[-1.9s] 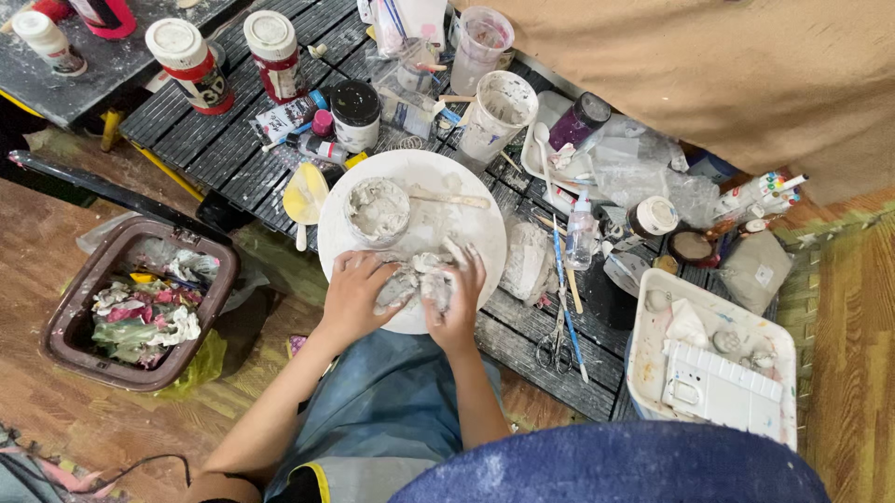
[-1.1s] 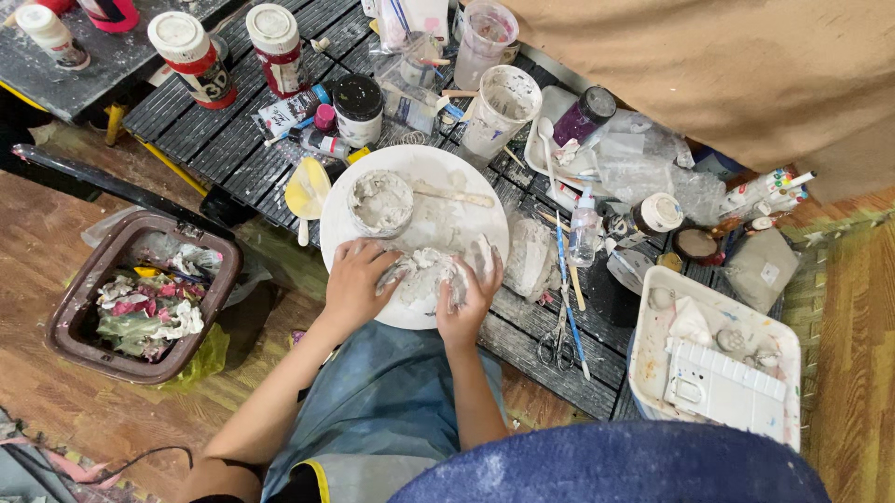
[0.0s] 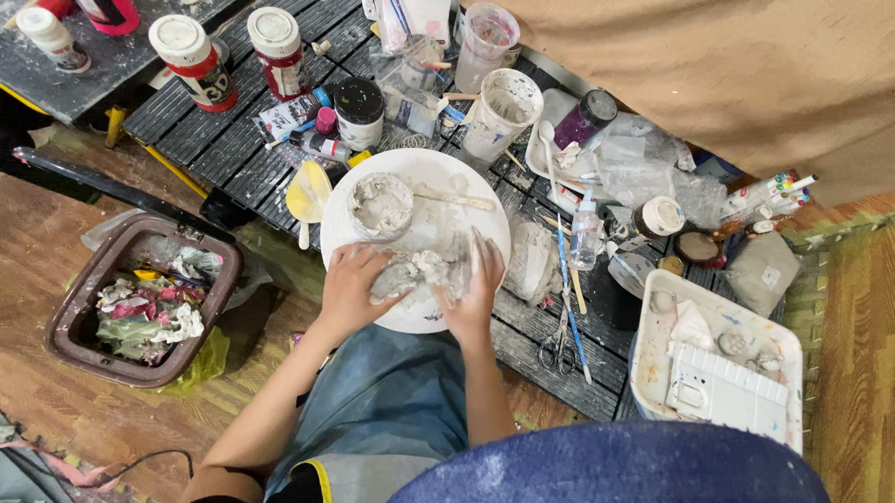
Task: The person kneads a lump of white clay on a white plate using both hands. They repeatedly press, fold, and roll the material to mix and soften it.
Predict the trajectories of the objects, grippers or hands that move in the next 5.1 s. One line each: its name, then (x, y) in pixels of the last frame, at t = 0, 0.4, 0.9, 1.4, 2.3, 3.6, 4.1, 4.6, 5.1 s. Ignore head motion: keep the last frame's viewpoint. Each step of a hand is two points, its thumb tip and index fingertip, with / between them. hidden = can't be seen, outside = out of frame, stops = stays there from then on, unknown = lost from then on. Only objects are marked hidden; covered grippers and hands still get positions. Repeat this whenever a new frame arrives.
small round tub of clay: (380, 205) (380, 205) (380, 205) (380, 205) (380, 205) (409, 185) stops
left hand: (406, 289)/(391, 254) (404, 287)/(393, 254) (400, 283)/(396, 254) (410, 287)/(408, 253) (405, 293)/(404, 269) (411, 307)/(417, 279) (410, 302)/(407, 292) (411, 305)/(424, 287) (406, 316)/(408, 280)
right hand: (438, 283)/(469, 242) (430, 270)/(428, 247) (434, 284)/(431, 257) (440, 285)/(456, 238) (458, 300)/(471, 254) (441, 295)/(439, 277) (440, 303)/(450, 274) (444, 297)/(445, 278) (453, 301)/(470, 263)

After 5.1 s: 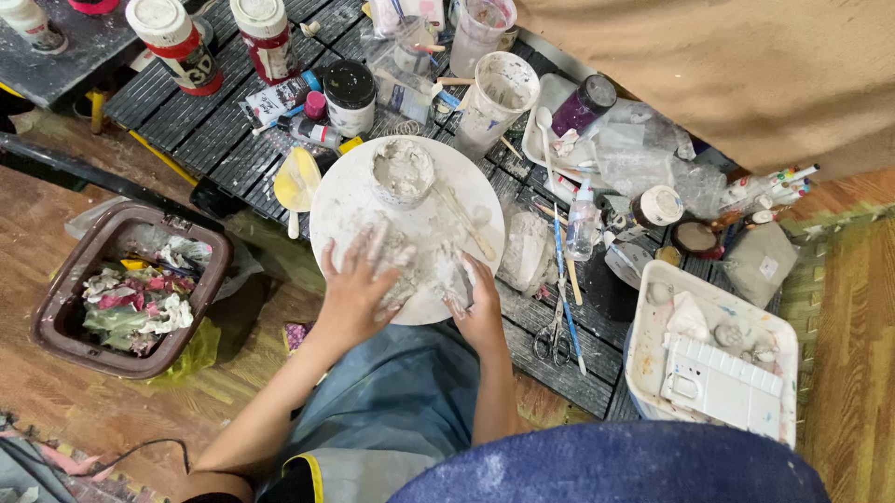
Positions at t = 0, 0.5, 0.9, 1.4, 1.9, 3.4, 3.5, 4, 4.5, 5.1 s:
lump of white clay: (408, 271) (393, 270) (391, 258) (392, 263) (413, 262) (416, 261) (414, 261) (386, 269) (392, 267) (382, 262)
small round tub of clay: (403, 172) (403, 172) (403, 172) (401, 178) (371, 191) (376, 191) (378, 188) (394, 179) (402, 175) (402, 175)
clay-covered wooden stick: (466, 222) (466, 222) (466, 222) (466, 222) (466, 222) (466, 222) (466, 222) (466, 222) (462, 227) (485, 213)
left hand: (399, 309)/(400, 273) (390, 294)/(370, 250) (389, 283)/(373, 250) (385, 267)/(377, 247) (385, 293)/(374, 271) (402, 282)/(399, 266) (403, 279)/(399, 265) (383, 300)/(364, 260) (408, 285)/(391, 245) (398, 289)/(386, 239)
right hand: (446, 294)/(463, 255) (430, 281)/(426, 253) (414, 262)/(410, 247) (410, 292)/(414, 261) (442, 280)/(452, 256) (433, 283)/(438, 255) (429, 287)/(439, 259) (472, 270)/(479, 244) (470, 259)/(481, 229) (508, 223)/(502, 198)

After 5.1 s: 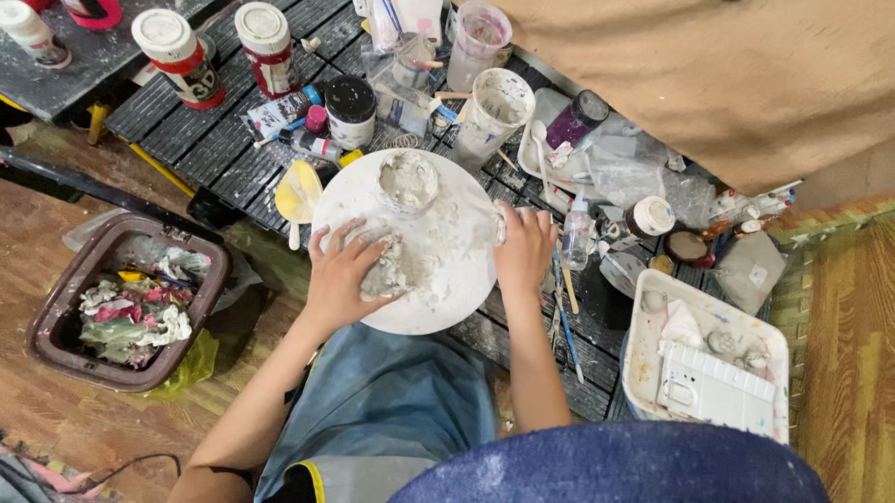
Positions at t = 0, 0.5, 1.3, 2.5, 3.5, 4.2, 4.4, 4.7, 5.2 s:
lump of white clay: (383, 267) (382, 266) (389, 269) (402, 275) (412, 273) (413, 270) (411, 270) (406, 274) (392, 277)
small round tub of clay: (407, 182) (407, 182) (407, 182) (382, 195) (375, 198) (375, 198) (384, 191) stops
clay-covered wooden stick: (487, 217) (434, 288) (418, 269) (452, 215) stops
left hand: (399, 293)/(387, 244) (397, 286)/(386, 245) (397, 288)/(384, 246) (384, 284)/(387, 263) (395, 275)/(392, 254) (403, 277)/(400, 253) (397, 277)/(401, 252) (394, 280)/(394, 260) (372, 298)/(369, 267)
right hand: (507, 229)/(501, 205) (474, 311)/(458, 288) (434, 291)/(432, 274) (423, 281)/(417, 260) (438, 272)/(436, 259) (424, 271)/(429, 259) (427, 270)/(430, 257) (427, 274)/(427, 257) (408, 285)/(418, 254)

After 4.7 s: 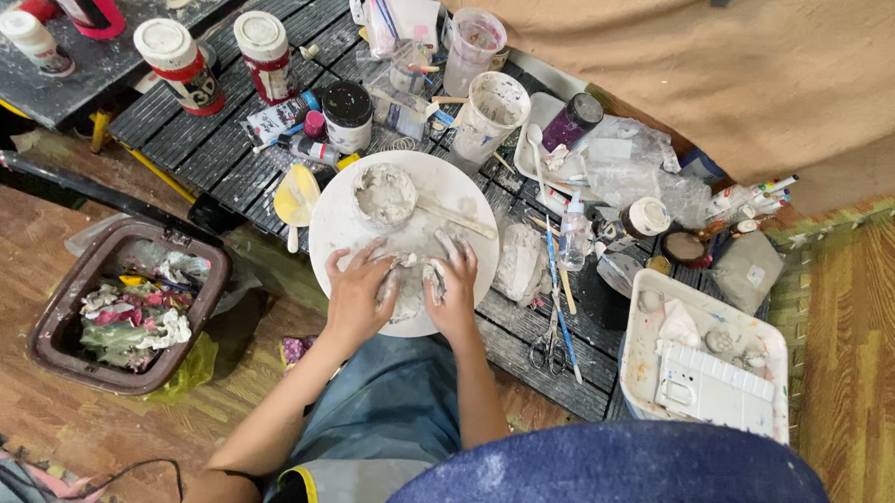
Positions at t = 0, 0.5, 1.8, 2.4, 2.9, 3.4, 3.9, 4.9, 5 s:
left hand: (395, 282)/(395, 262) (372, 301)/(370, 269) (390, 308)/(387, 275) (395, 281)/(397, 259) (400, 304)/(395, 269) (398, 288)/(395, 253) (387, 286)/(395, 265) (392, 297)/(390, 274) (384, 291)/(380, 266)
right hand: (428, 276)/(427, 259) (409, 288)/(419, 257) (424, 286)/(425, 255) (424, 279)/(420, 257) (437, 282)/(424, 248) (426, 293)/(425, 259) (426, 282)/(418, 257) (430, 281)/(423, 257) (437, 290)/(431, 253)

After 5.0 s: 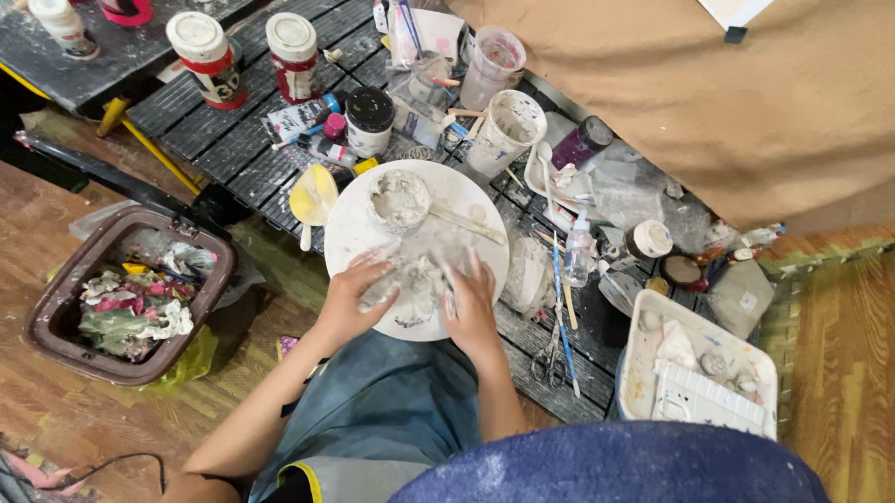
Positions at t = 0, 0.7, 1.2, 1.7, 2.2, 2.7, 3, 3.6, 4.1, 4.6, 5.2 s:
lump of white clay: (415, 282) (400, 278) (420, 280) (411, 283) (405, 283) (404, 283) (415, 282) (420, 285) (447, 280) (445, 280) (439, 277)
left hand: (393, 291)/(391, 265) (383, 279)/(379, 254) (366, 279)/(360, 256) (374, 294)/(366, 268) (363, 280)/(349, 253) (377, 284)/(363, 259) stops
right hand: (446, 293)/(442, 256) (421, 315)/(421, 284) (418, 290)/(418, 260) (436, 291)/(424, 259) (405, 305)/(413, 263) (409, 291)/(412, 262) (433, 287)/(411, 264) (436, 291)/(424, 280) (474, 290)/(477, 260) (455, 296)/(469, 255) (461, 275)/(460, 251)

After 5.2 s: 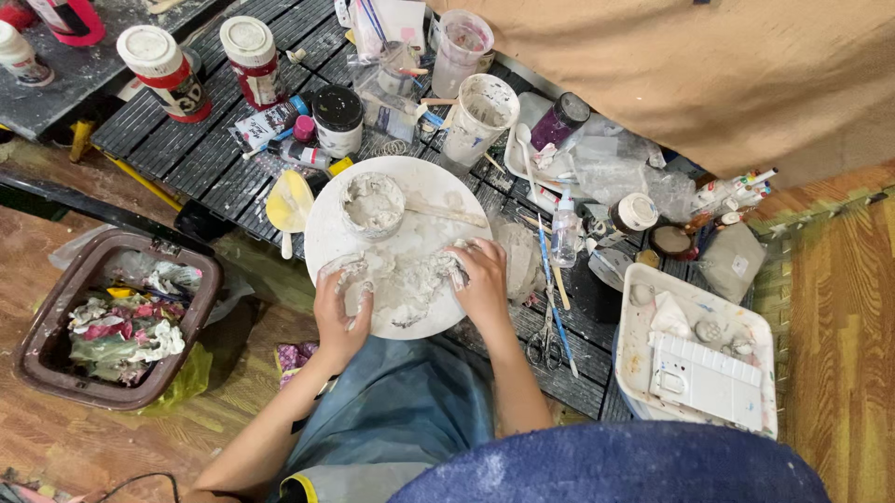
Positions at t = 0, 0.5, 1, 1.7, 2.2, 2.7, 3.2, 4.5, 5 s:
lump of white clay: (429, 277) (428, 279) (431, 283) (429, 278) (424, 288) (437, 275) (431, 273) (406, 285) (408, 280)
small round tub of clay: (372, 205) (372, 205) (372, 205) (377, 199) (396, 191) (381, 195) (382, 193) (425, 188) (424, 188)
left hand: (366, 290)/(349, 267) (359, 288)/(340, 265) (358, 283)/(340, 260) (348, 273)/(327, 249) (405, 317)/(403, 277) (408, 299)/(425, 267) (417, 283)/(424, 261) (391, 311)/(394, 272) (397, 296)/(398, 271)
right hand: (451, 273)/(448, 249) (454, 285)/(469, 238) (443, 298)/(452, 278) (456, 278)/(451, 255) (448, 303)/(456, 258) (441, 291)/(449, 255) (444, 275)/(442, 251) (421, 302)/(418, 265) (428, 294)/(419, 262)

